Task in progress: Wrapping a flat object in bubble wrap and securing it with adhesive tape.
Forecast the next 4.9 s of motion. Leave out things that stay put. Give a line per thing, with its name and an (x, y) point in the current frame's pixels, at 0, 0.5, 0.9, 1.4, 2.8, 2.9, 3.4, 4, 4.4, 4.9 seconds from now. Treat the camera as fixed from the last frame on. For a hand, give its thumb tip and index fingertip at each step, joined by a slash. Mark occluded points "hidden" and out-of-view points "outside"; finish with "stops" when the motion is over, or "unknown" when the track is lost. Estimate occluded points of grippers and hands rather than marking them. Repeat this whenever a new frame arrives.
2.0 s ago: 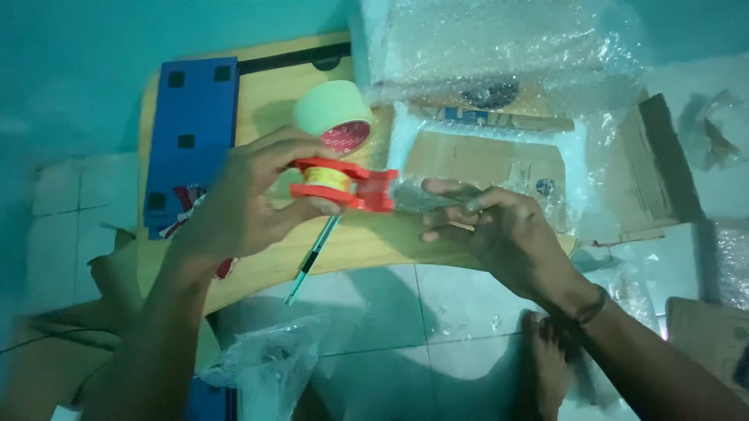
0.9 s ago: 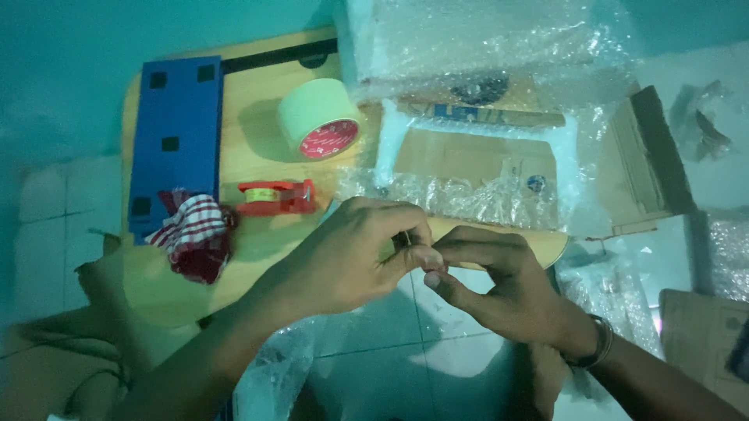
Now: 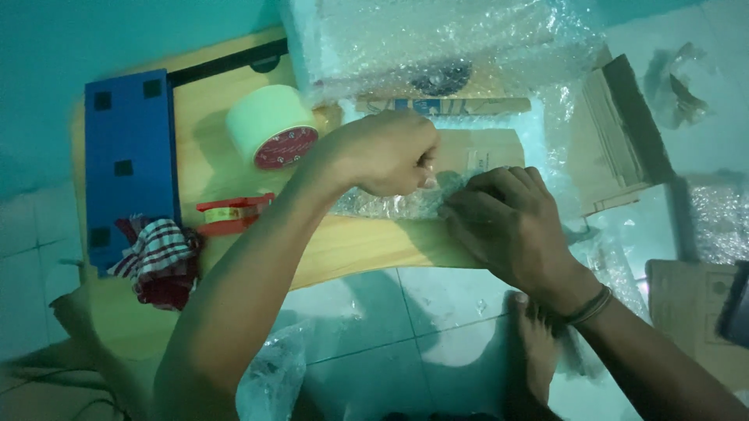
red tape dispenser: (236, 214) (236, 214) (236, 214) (236, 214) (307, 259) (308, 261) (297, 270) (240, 209) (212, 212) (182, 227)
piece of clear tape: hidden hidden hidden hidden hidden hidden hidden (417, 244) (389, 258) (394, 266)
left hand: (420, 178)/(411, 175) (418, 165)/(427, 150) (429, 142)/(431, 120) (300, 207)/(304, 158) (312, 262)/(327, 226) (308, 265)/(331, 222) (318, 275)/(335, 222) (259, 230)/(249, 186) (228, 237)/(214, 184) (287, 225)/(275, 173)
right hand: (450, 218)/(453, 203) (450, 219)/(451, 205) (452, 225)/(452, 206) (502, 192)/(512, 189) (419, 271)/(434, 276) (413, 268)/(425, 276) (411, 258)/(430, 265) (431, 267)/(419, 254) (392, 277)/(389, 270) (401, 291)/(397, 280)

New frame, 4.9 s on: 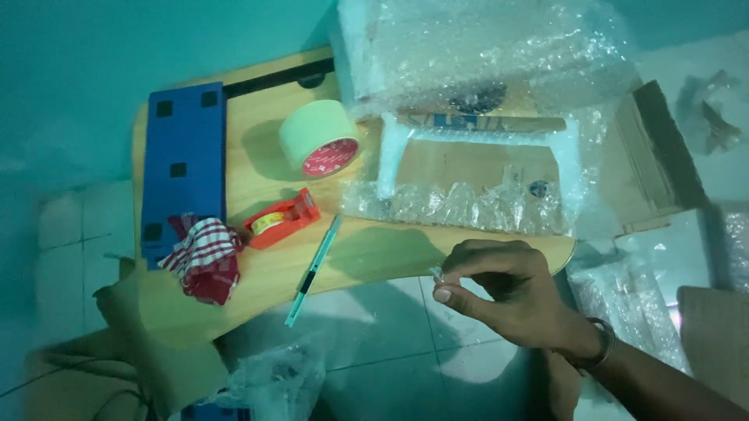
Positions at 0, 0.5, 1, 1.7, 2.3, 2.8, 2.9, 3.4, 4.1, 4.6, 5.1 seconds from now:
piece of clear tape: (437, 275) (439, 275) (417, 290) (400, 200) (399, 193) (397, 192) (397, 190) hidden hidden hidden hidden
left hand: (333, 229)/(323, 179) (388, 253)/(379, 200) (424, 295)/(411, 270) (377, 197)/(371, 195) (377, 174)/(375, 154) (381, 151)/(388, 134) (379, 163)/(382, 141) (386, 186)/(378, 183) (415, 60)/outside (383, 93)/(364, 72) (354, 193)/(371, 180)
right hand: (443, 300)/(439, 288) (442, 300)/(443, 289) (426, 298)/(422, 286) (425, 214)/(422, 188) (418, 216)/(421, 183) (422, 212)/(419, 152) (420, 213)/(421, 147) (584, 149)/(605, 115) (643, 90)/(643, 75) (636, 163)/(629, 146) (625, 228)/(614, 228)

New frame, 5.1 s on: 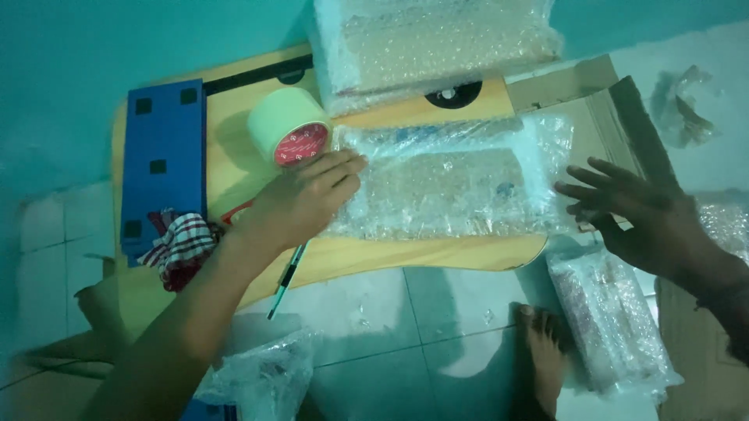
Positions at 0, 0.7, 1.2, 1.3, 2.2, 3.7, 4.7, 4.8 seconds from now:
red tape dispenser: (239, 214) (239, 214) (239, 214) (239, 214) (239, 214) (299, 224) (304, 234) (308, 233)
left hand: (338, 192)/(355, 179) (434, 244)/(441, 184) (407, 248)/(436, 225) (408, 249)/(432, 227) (402, 273)/(393, 257) (288, 233)/(288, 200) (282, 250)/(284, 204) (290, 247)/(292, 201)
right hand: (600, 216)/(589, 216) (461, 257)/(447, 186) (472, 255)/(448, 215) (471, 255)/(453, 220) (448, 256)/(466, 231) (338, 241)/(347, 225) (389, 233)/(408, 245) (390, 231)/(418, 248)

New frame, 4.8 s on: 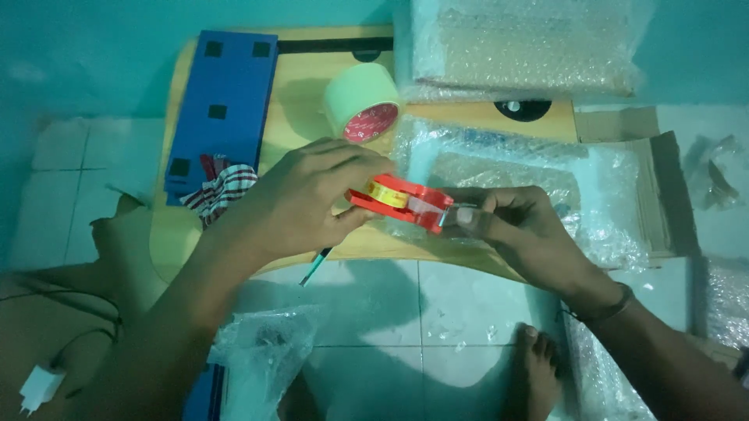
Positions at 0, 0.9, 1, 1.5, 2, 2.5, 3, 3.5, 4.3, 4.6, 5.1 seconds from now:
red tape dispenser: (400, 201) (423, 200) (425, 200) (437, 202) (445, 203) (447, 205) (455, 200) (460, 204) (314, 178) (328, 177) (328, 177)
piece of clear tape: hidden hidden hidden hidden hidden hidden hidden hidden (495, 250) (471, 269) (477, 257)
left hand: (366, 212)/(386, 167) (374, 204)/(412, 185) (376, 203)/(412, 188) (393, 208)/(420, 179) (398, 209)/(427, 180) (401, 209)/(439, 186) (408, 202)/(442, 179) (412, 207)/(450, 188) (307, 192)/(303, 152) (370, 220)/(373, 185) (476, 258)/(470, 258)
right hand: (465, 222)/(486, 245) (470, 228)/(492, 250) (474, 226)/(495, 249) (484, 222)/(498, 244) (491, 236)/(489, 240) (493, 237)/(500, 249) (496, 230)/(498, 235) (502, 229)/(477, 238) (488, 255)/(492, 252) (472, 292)/(476, 277) (481, 285)/(481, 270)

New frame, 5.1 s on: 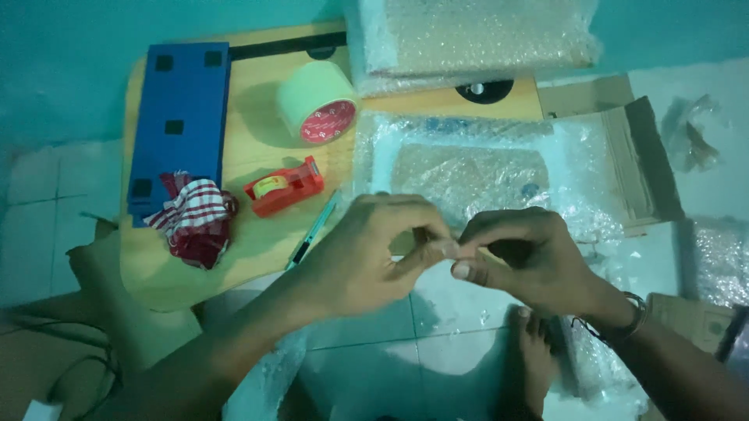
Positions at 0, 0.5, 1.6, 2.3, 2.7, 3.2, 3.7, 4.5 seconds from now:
flat cardboard package in bubble wrap: (477, 178) (477, 178) (494, 171) (497, 162) (500, 158) (497, 164) (500, 170) (473, 191)
piece of clear tape: (453, 251) (393, 227) (403, 213) (395, 222) (411, 206) (408, 199) hidden hidden
left hand: (447, 254)/(442, 254) (380, 240)/(372, 236) (393, 208)/(370, 208) (394, 235)/(367, 252) (412, 214)/(422, 221) (413, 204)/(406, 226) (395, 208)/(399, 215) (295, 215)/(288, 201)
right hand: (462, 278)/(461, 263) (431, 252)/(429, 183) (455, 213)/(414, 184) (462, 211)/(422, 167) (457, 203)/(428, 162) (462, 211)/(435, 171) (464, 212)/(427, 178) (425, 267)/(418, 211)

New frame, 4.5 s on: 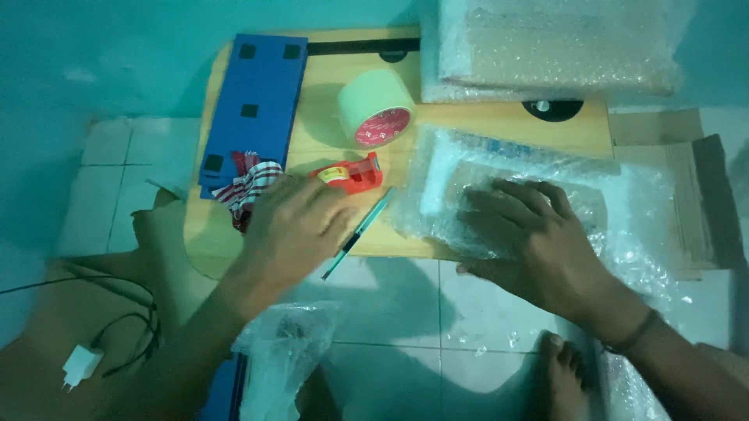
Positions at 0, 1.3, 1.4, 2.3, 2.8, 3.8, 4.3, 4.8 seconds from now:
red tape dispenser: (349, 175) (440, 222) (441, 224) (437, 219) (450, 222) (380, 176) (348, 178) (344, 174)
piece of clear tape: hidden hidden hidden hidden hidden (528, 228) (524, 252) (515, 280)
left hand: (346, 208)/(342, 194) (413, 234)/(443, 194) (408, 228)/(439, 193) (402, 229)/(429, 184) (412, 225)/(442, 211) (369, 195)/(385, 167) (350, 197)/(345, 157) (482, 281)/(516, 229)
right hand: (465, 275)/(465, 219) (476, 257)/(481, 249) (493, 255)/(497, 263) (503, 252)/(525, 260) (499, 242)/(526, 259) (552, 246)/(540, 240) (526, 261)/(522, 253) (517, 293)/(508, 289)

